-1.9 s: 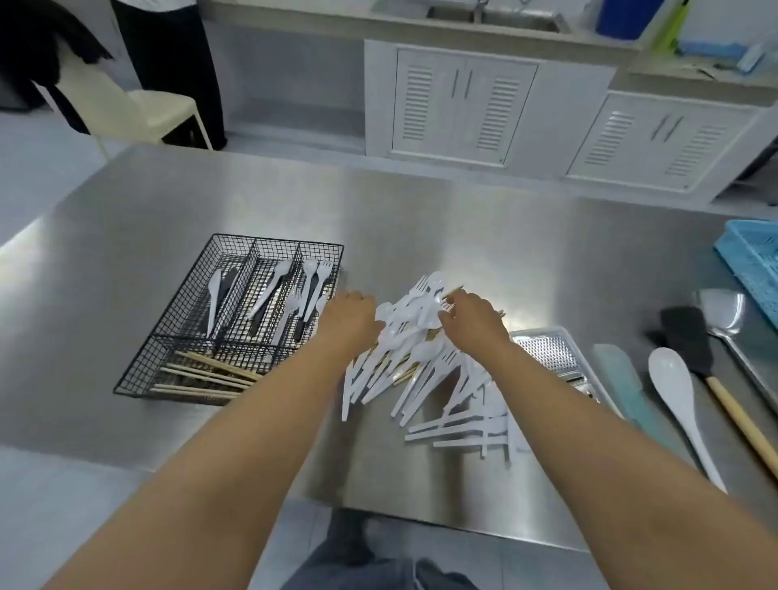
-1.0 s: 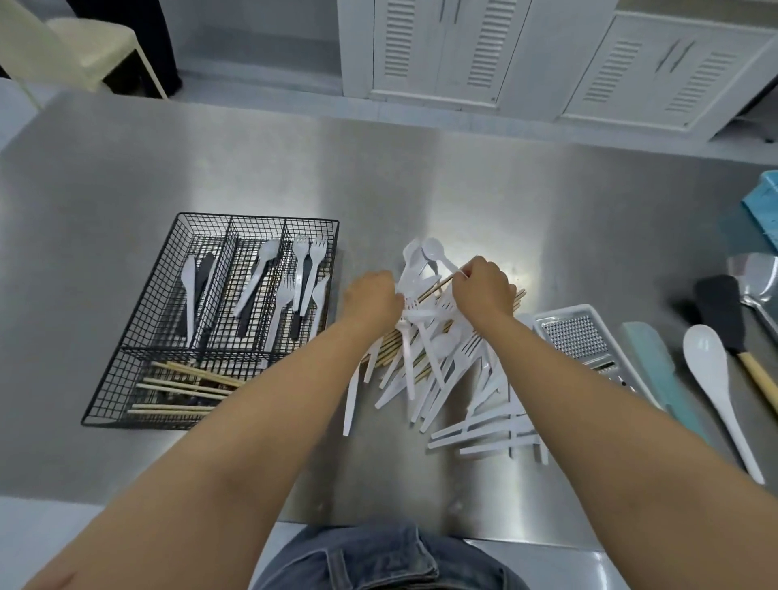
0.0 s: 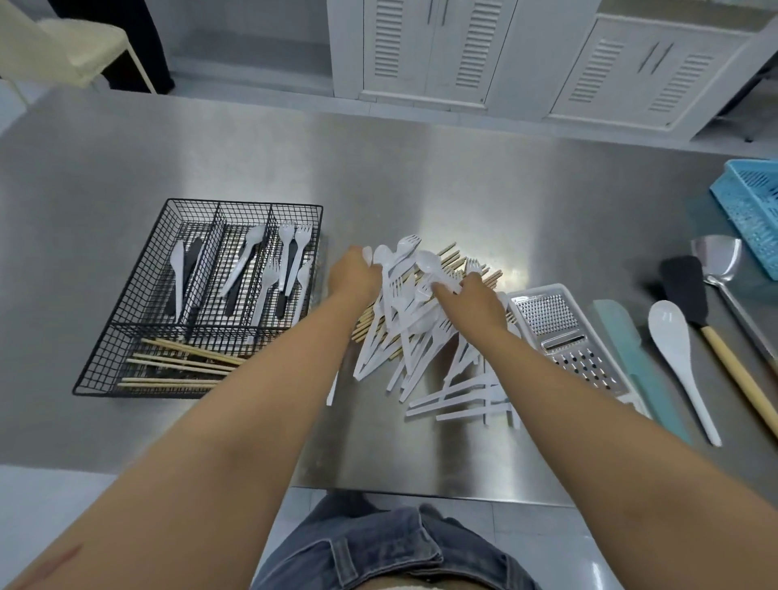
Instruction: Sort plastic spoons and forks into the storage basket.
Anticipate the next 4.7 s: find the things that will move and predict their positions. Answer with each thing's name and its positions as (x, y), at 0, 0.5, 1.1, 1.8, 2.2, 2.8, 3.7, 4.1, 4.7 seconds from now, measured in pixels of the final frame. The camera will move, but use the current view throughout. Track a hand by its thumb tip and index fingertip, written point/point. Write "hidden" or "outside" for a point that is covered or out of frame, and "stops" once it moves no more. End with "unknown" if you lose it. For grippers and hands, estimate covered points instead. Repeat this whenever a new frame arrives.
bunch of white plastic spoons: (370, 260) (390, 259) (376, 244) (398, 279) (412, 287) (411, 296) (402, 309) (411, 306) (398, 305)
left hand: (376, 260)/(363, 257) (390, 272)/(380, 274) (389, 257)/(378, 238) (405, 268)/(395, 257) (420, 255)/(415, 259) (405, 246)/(398, 252) (400, 266)/(394, 269) (405, 277)/(416, 268) (397, 275)/(406, 266)
right hand: (435, 281)/(456, 290) (439, 296)/(444, 309) (455, 269)/(455, 274) (451, 260)/(441, 280) (443, 264)/(433, 284) (432, 285)/(433, 316) (531, 309)/(525, 315) (489, 318)/(501, 325) (486, 289)/(492, 308)

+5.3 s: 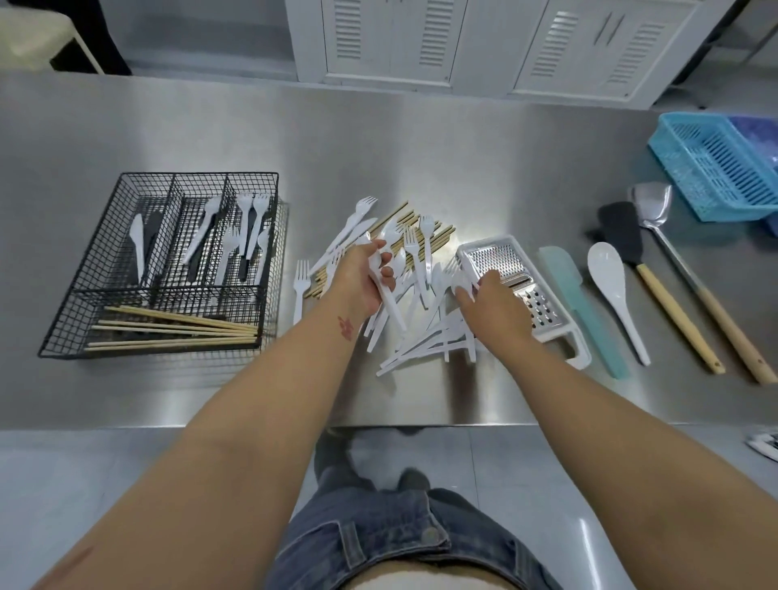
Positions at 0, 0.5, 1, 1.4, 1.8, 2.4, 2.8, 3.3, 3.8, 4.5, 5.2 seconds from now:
bunch of white plastic spoons: (383, 286) (375, 288) (389, 283) (366, 270) (330, 275) (300, 286) (283, 283) (321, 273) (362, 283) (377, 280) (329, 248)
left hand: (380, 253)/(388, 248) (378, 251)/(378, 251) (405, 235)/(403, 245) (351, 235)/(352, 235) (323, 249)/(318, 236) (289, 238)/(287, 234) (270, 234)/(269, 240) (314, 226)/(314, 231) (369, 232)/(378, 242) (368, 242)/(358, 228) (301, 210)/(305, 216)
right hand: (461, 285)/(482, 289) (470, 285)/(483, 292) (414, 260)/(423, 258) (389, 259)/(399, 269) (408, 252)/(413, 259) (381, 278)/(370, 254) (395, 279)/(382, 263) (450, 224)/(438, 218) (392, 235)/(386, 223) (400, 250)/(413, 252) (337, 282)/(352, 285)

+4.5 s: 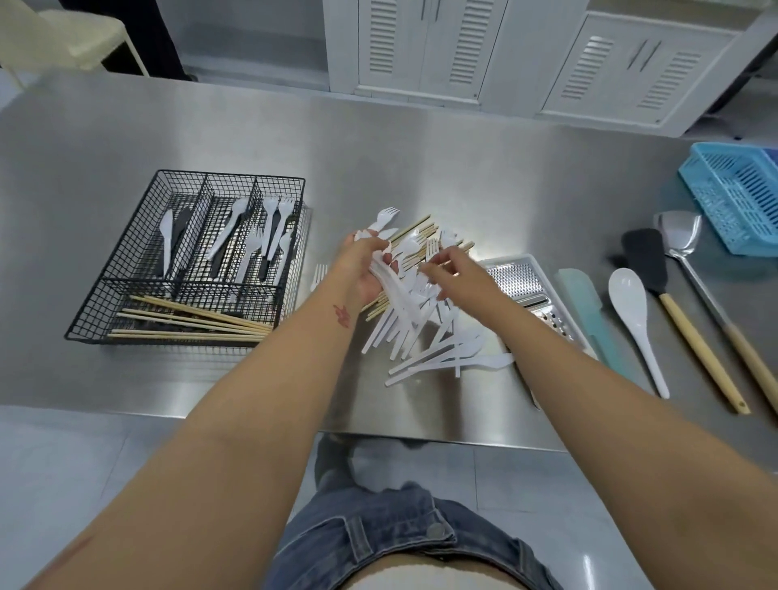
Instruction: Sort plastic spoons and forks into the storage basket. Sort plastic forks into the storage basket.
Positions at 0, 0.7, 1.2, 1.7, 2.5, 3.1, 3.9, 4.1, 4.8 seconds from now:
bunch of white plastic spoons: (394, 290) (349, 255) (232, 223) (212, 228) (226, 237) stops
left hand: (387, 252)/(379, 237) (325, 216)/(328, 222) (149, 239)/(134, 216) (149, 248)/(136, 225) (149, 245)/(135, 220) (303, 260)/(293, 229) (396, 261)/(379, 244) (398, 250)/(377, 244) (375, 208)/(371, 214)
right hand: (419, 262)/(431, 265) (354, 289)/(369, 293) (224, 251)/(245, 253) (210, 260)/(223, 236) (207, 242)/(222, 218) (363, 267)/(382, 245) (442, 266)/(459, 265) (437, 265)/(457, 267) (438, 241)/(441, 243)

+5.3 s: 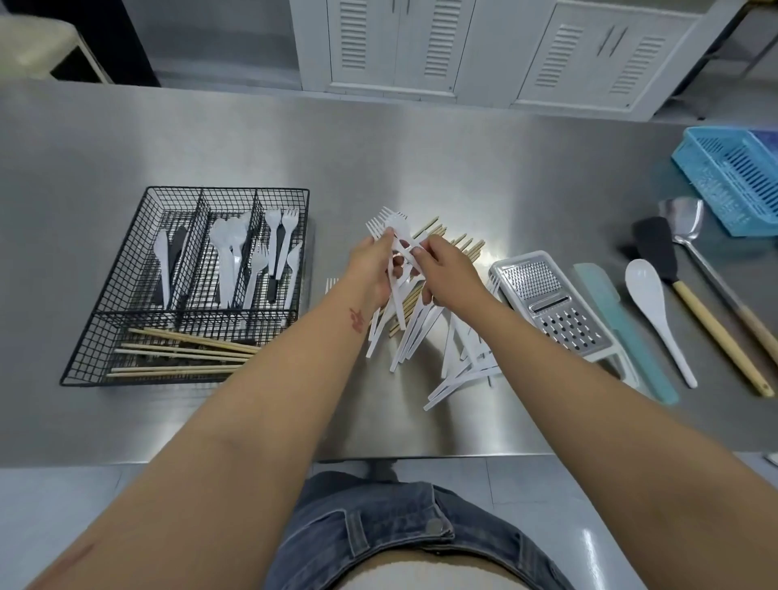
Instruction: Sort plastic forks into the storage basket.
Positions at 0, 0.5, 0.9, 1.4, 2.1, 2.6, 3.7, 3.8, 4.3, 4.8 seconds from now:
bunch of white plastic forks: (391, 262) (378, 294) (373, 304) (342, 296) (348, 278) (320, 253) (312, 258) (306, 263) (294, 281) (294, 285)
left hand: (390, 236)/(402, 240) (385, 254)/(385, 256) (387, 262)/(386, 268) (349, 257)/(356, 259) (372, 233)/(363, 246) (321, 209)/(323, 219) (303, 211)/(305, 223) (300, 219)/(302, 227) (286, 237)/(292, 237) (283, 242)/(288, 242)
right hand: (419, 246)/(415, 263) (473, 273)/(472, 278) (448, 302)/(464, 308) (410, 281)/(416, 300) (362, 274)/(378, 286) (404, 246)/(402, 252) (375, 257)/(378, 271) (370, 271)/(374, 285) (323, 312)/(365, 318) (340, 314)/(356, 328)

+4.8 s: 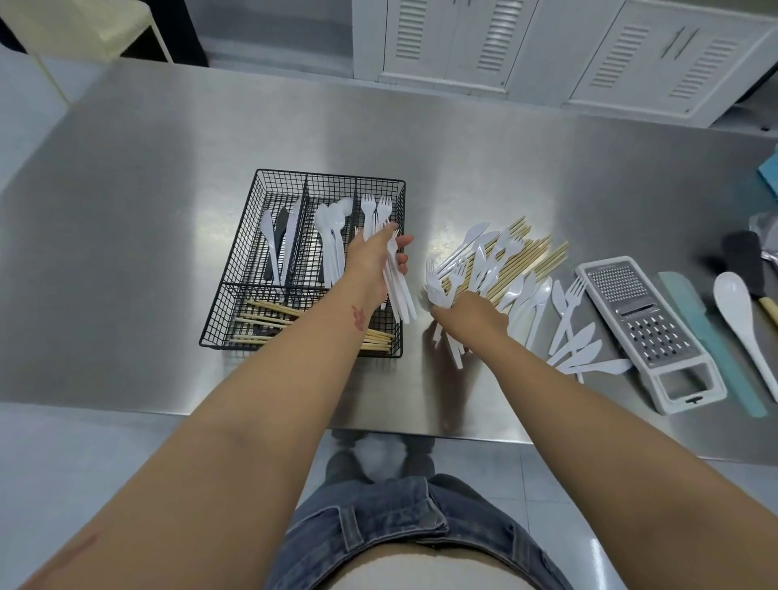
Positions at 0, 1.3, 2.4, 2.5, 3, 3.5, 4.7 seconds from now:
bunch of white plastic forks: (395, 274) (440, 264) (453, 266) (452, 265) (468, 284) (458, 285) (456, 258)
left hand: (393, 232)/(391, 232) (458, 230)/(444, 238) (469, 229)/(462, 239) (472, 214)/(464, 236) (485, 253)/(485, 260) (477, 253)/(477, 265) (472, 229)/(462, 237)
right hand: (437, 305)/(453, 319) (541, 281)/(537, 283) (519, 239)/(522, 244) (506, 244)/(510, 247) (578, 293)/(574, 300) (568, 313)/(572, 330) (447, 302)/(464, 296)

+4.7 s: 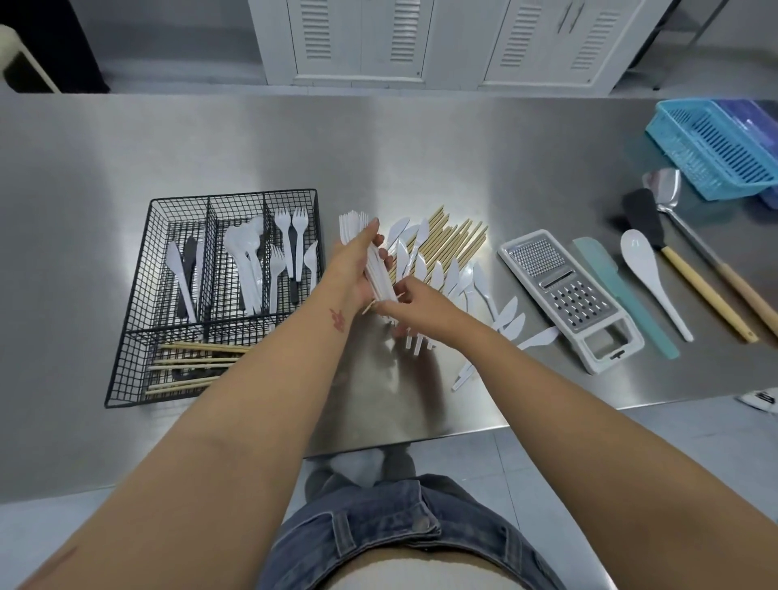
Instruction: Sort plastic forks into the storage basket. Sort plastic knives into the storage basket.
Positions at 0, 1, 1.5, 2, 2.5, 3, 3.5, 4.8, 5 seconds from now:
bunch of white plastic forks: (371, 259) (276, 245) (283, 253) (293, 254) stops
bunch of white plastic knives: (435, 282) (435, 282) (435, 282) (435, 282) (435, 282) (435, 282) (446, 297) (448, 266) (451, 263)
bunch of white plastic knives: (504, 332) (504, 332) (504, 332) (504, 332) (504, 332) (498, 351) (492, 324) (506, 279) (504, 278)
left hand: (383, 227)/(377, 236) (226, 283)/(199, 258) (237, 278)/(213, 250) (235, 278)/(211, 251) (328, 255)/(308, 224) (433, 286)/(410, 274) (454, 301)/(415, 272) (426, 292)/(427, 286) (427, 282)/(425, 267)
right hand: (370, 305)/(389, 295) (303, 286)/(304, 298) (298, 261)/(304, 248) (298, 270)/(296, 244) (423, 278)/(434, 255) (517, 302)/(539, 295) (468, 314)/(510, 294) (494, 312)/(501, 295) (494, 318)/(501, 297)

